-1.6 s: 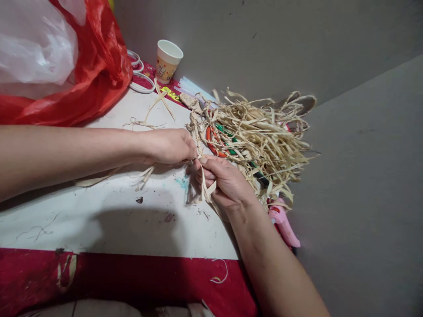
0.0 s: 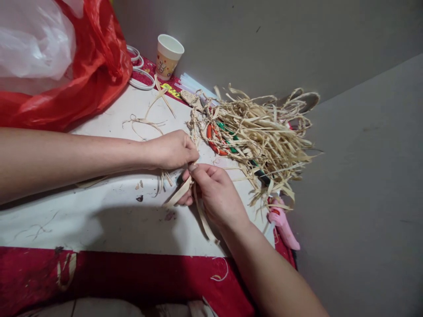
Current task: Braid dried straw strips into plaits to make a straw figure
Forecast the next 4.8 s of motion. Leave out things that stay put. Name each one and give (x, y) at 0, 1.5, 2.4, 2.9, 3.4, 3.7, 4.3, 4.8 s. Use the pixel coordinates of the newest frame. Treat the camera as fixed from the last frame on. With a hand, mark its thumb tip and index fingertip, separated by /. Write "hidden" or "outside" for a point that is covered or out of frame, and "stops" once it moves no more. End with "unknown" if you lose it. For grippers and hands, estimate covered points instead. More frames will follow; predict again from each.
left hand: (195, 163)/(189, 173) (199, 165)/(197, 171) (195, 177)/(196, 188) (192, 180)/(194, 185) (195, 163)/(191, 172) (194, 161)/(195, 168) (191, 166)/(191, 174) (196, 168)/(190, 172)
right hand: (187, 165)/(182, 178) (199, 156)/(206, 173) (195, 164)/(209, 177) (193, 162)/(209, 177) (196, 161)/(201, 171) (197, 161)/(197, 170) (195, 163)/(196, 175) (193, 167)/(192, 178)

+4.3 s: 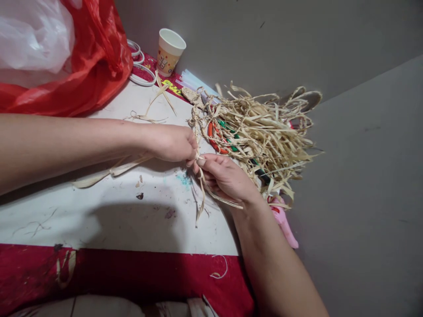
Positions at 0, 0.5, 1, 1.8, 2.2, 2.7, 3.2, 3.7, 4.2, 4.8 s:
left hand: (192, 163)/(192, 172) (197, 166)/(191, 170) (194, 165)/(190, 171) (198, 168)/(195, 167) (201, 168)/(195, 170) (188, 170)/(188, 175) (197, 178)/(199, 186) (197, 185)/(197, 187) (197, 164)/(193, 169) (191, 166)/(191, 176)
right hand: (195, 161)/(197, 172) (194, 164)/(193, 176) (197, 165)/(196, 177) (216, 164)/(216, 183) (198, 157)/(197, 172) (196, 164)/(209, 176) (195, 164)/(211, 178) (194, 163)/(206, 178) (196, 162)/(201, 173) (195, 164)/(193, 175)

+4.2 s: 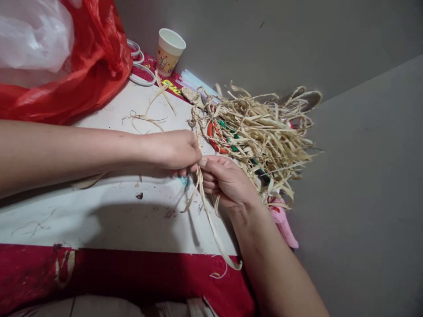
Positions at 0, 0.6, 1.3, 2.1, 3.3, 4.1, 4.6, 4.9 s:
left hand: (197, 164)/(192, 169) (191, 166)/(191, 176) (191, 167)/(185, 171) (196, 170)/(190, 170) (187, 169)/(185, 169) (195, 187)/(198, 196) (194, 153)/(192, 157) (200, 169)/(196, 175)
right hand: (196, 162)/(201, 173) (194, 164)/(193, 175) (200, 168)/(201, 183) (185, 199)/(193, 214) (195, 164)/(207, 178) (195, 165)/(210, 178) (196, 163)/(196, 173) (196, 163)/(195, 175)

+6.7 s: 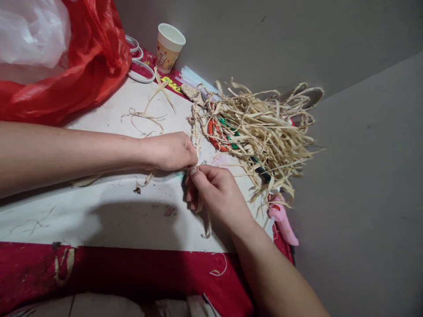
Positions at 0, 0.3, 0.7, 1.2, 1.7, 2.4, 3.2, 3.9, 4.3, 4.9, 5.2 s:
left hand: (193, 168)/(185, 169) (194, 169)/(185, 168) (200, 172)/(191, 170) (198, 172)/(191, 170) (192, 177)/(192, 182) (194, 188)/(198, 193) (197, 170)/(193, 177) (196, 172)/(190, 174) (192, 171)/(186, 174) (200, 173)/(190, 171) (200, 175)/(197, 175)
right hand: (189, 170)/(190, 189) (186, 176)/(191, 193) (224, 155)/(217, 170) (198, 160)/(207, 179) (195, 168)/(202, 180) (192, 165)/(208, 180) (195, 164)/(196, 177) (194, 172)/(198, 185) (198, 176)/(206, 193) (204, 177)/(211, 198) (201, 158)/(199, 169)

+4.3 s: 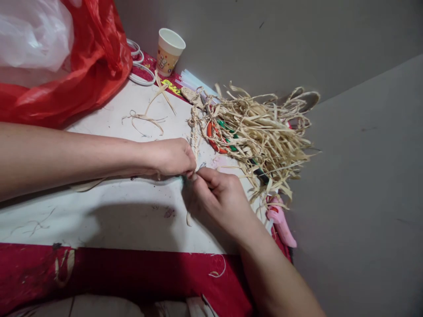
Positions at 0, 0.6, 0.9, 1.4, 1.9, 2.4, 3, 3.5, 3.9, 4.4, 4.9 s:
left hand: (192, 173)/(186, 176) (200, 175)/(190, 173) (200, 177)/(197, 177) (196, 177)/(189, 174) (190, 178)/(191, 188) (194, 188)/(199, 193) (195, 168)/(194, 175) (193, 175)/(189, 181) stops
right hand: (198, 178)/(206, 195) (204, 179)/(211, 199) (201, 160)/(199, 171) (198, 166)/(201, 181) (194, 172)/(203, 185) (195, 170)/(210, 183) (195, 170)/(199, 179) (194, 172)/(196, 181) (190, 176)/(186, 184) (198, 175)/(203, 188) (195, 174)/(197, 191)

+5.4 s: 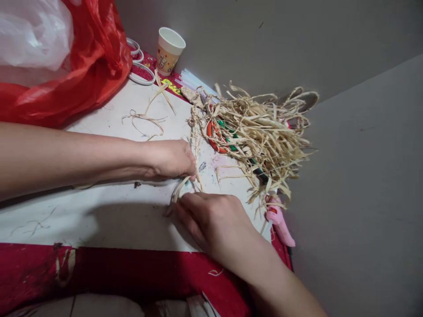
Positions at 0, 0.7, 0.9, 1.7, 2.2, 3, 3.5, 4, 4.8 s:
left hand: (196, 178)/(190, 179) (197, 177)/(192, 179) (199, 175)/(191, 175) (195, 189)/(197, 199) (202, 175)/(195, 184) (198, 171)/(190, 180) (199, 177)/(192, 179) (192, 176)/(185, 178) (200, 177)/(192, 181)
right hand: (179, 209)/(187, 222) (198, 164)/(198, 183) (199, 165)/(205, 181) (194, 170)/(205, 184) (196, 171)/(200, 181) (194, 174)/(192, 184) (196, 176)/(193, 185) (193, 173)/(193, 190) (174, 232)/(187, 238)

